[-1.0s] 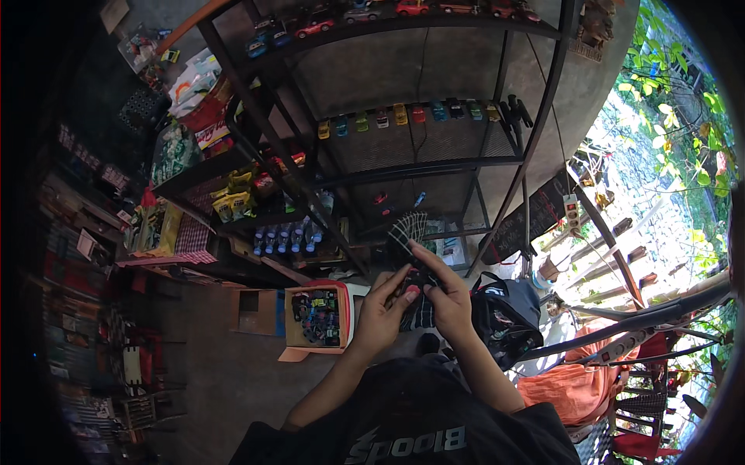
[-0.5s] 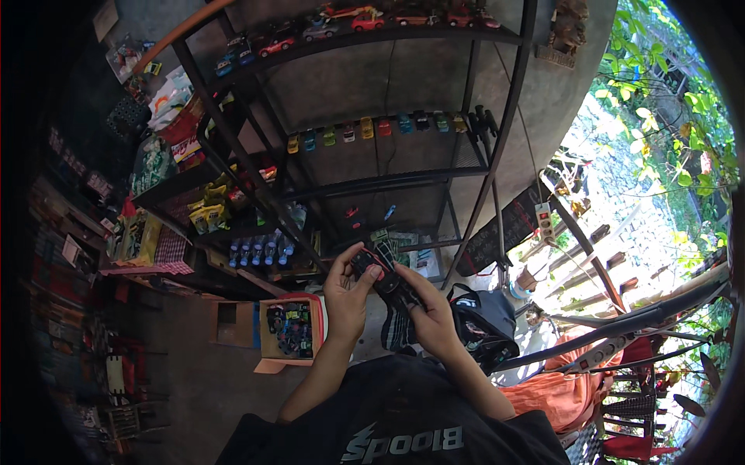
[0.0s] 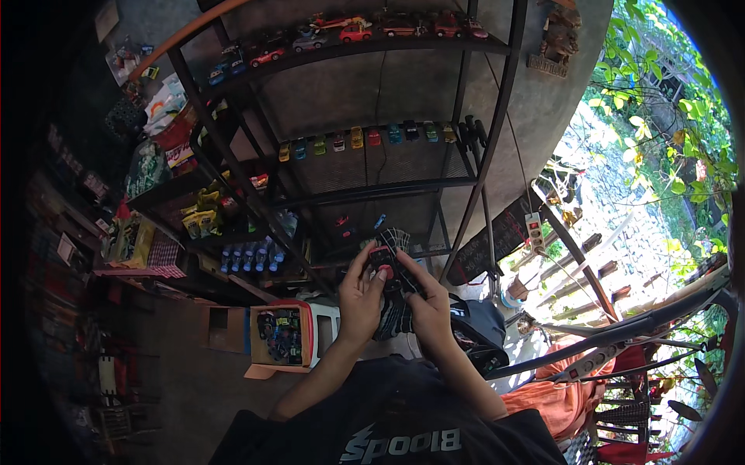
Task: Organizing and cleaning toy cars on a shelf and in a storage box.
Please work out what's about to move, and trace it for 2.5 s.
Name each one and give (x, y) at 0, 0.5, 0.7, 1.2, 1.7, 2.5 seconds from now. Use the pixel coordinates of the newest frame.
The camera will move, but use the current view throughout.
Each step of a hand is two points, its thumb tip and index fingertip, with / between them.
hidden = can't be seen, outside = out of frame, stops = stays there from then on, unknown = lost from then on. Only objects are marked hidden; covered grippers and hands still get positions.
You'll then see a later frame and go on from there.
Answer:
black and red toy car: (383, 270) (370, 276) (388, 283) (396, 281) (395, 282) (336, 290)
dark striped cloth: (398, 295) (390, 302) (405, 301) (414, 316) (413, 317) (361, 319)
left hand: (385, 271)/(372, 243) (373, 275)/(362, 250) (390, 282)/(382, 258) (397, 282)/(386, 257) (397, 283)/(387, 257) (334, 292)/(320, 268)
right hand: (409, 298)/(398, 257) (405, 312)/(391, 270) (418, 308)/(408, 262) (433, 321)/(422, 279) (430, 319)/(420, 280) (379, 322)/(360, 284)

